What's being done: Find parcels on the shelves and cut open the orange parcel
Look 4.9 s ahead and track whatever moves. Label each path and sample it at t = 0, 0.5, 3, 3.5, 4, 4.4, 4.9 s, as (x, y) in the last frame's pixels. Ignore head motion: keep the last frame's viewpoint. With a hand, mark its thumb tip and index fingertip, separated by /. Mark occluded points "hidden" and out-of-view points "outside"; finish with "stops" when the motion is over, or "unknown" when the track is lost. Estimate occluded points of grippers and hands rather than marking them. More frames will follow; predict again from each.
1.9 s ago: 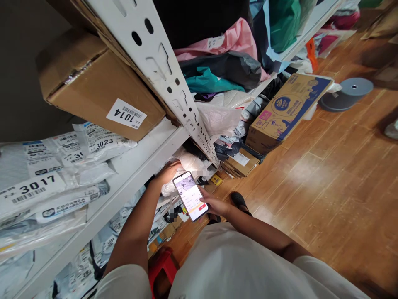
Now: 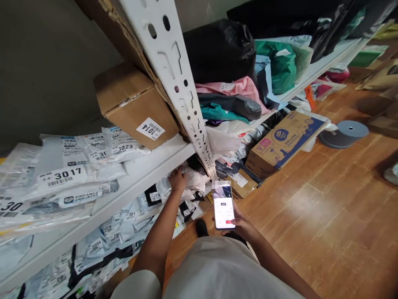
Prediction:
smartphone: (224, 205) (222, 200) (202, 186) (210, 187) (206, 191) stops
pinkish-white plastic parcel: (195, 179) (200, 181) hidden hidden (189, 169) (187, 174) (184, 175)
right hand: (232, 222)/(226, 196) (232, 216)/(224, 191) (212, 180)/(200, 180) (220, 182)/(207, 181) (217, 186)/(205, 184) (219, 189)/(206, 186) (210, 212)/(205, 185)

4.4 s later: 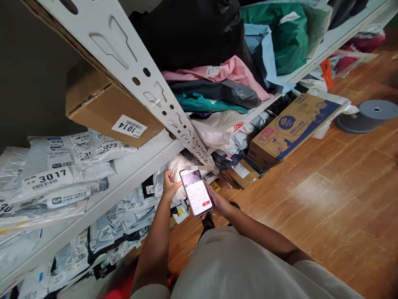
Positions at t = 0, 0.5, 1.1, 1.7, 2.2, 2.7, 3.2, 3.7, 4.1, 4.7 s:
smartphone: (196, 192) (194, 191) (193, 195) (189, 198) (188, 198) (189, 197) (189, 198) (193, 194) (198, 194) (216, 184)
pinkish-white plastic parcel: (178, 170) (175, 172) (175, 172) (174, 172) (173, 172) (173, 172) (173, 172) (174, 174) (177, 175) (182, 178)
left hand: (182, 181)/(173, 174) (179, 182)/(169, 175) (178, 182)/(169, 176) (177, 182)/(168, 178) stops
right hand: (208, 186)/(196, 182) (197, 210)/(196, 182) (202, 202)/(194, 186) (194, 219)/(191, 188) (192, 220)/(190, 190) (193, 221)/(190, 189) (195, 219)/(191, 188) (198, 207)/(195, 183) (204, 215)/(200, 183) (220, 204)/(220, 175)

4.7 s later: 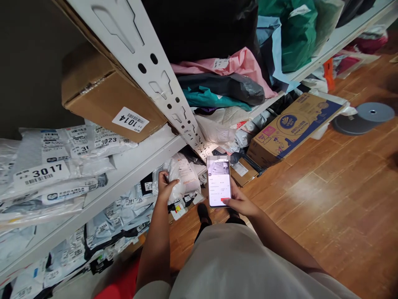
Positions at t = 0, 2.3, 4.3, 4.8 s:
smartphone: (219, 182) (225, 205) (195, 187) (196, 186)
pinkish-white plastic parcel: (182, 175) (196, 174) hidden hidden
small black plastic parcel: hidden (188, 154) (178, 164) (177, 165)
left hand: (177, 180)/(168, 176) (196, 156)/(185, 155) (176, 175)/(175, 176) unknown
right hand: (223, 202)/(222, 173) (231, 225)/(229, 192) (200, 191)/(197, 175) (201, 190)/(198, 174)

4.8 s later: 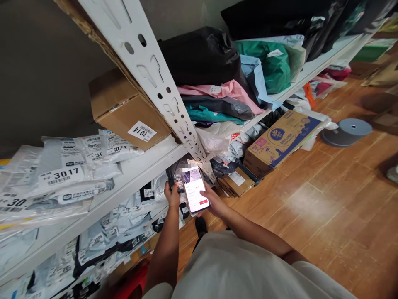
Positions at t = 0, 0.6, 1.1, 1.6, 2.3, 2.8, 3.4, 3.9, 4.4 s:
smartphone: (196, 190) (196, 192) (196, 190) (211, 186) (222, 183) (222, 193) (196, 203) (196, 190) (208, 190)
small black plastic parcel: (177, 172) (176, 173) (176, 173) (180, 173) (184, 173) (183, 175) (185, 172) (190, 172) (190, 172)
right hand: (200, 193)/(197, 179) (198, 202)/(196, 181) (201, 211)/(197, 180) (216, 204)/(214, 176) (226, 201)/(225, 175) (231, 195)/(222, 181) (198, 192)/(194, 196) (197, 183)/(195, 184) (208, 181)/(203, 181)

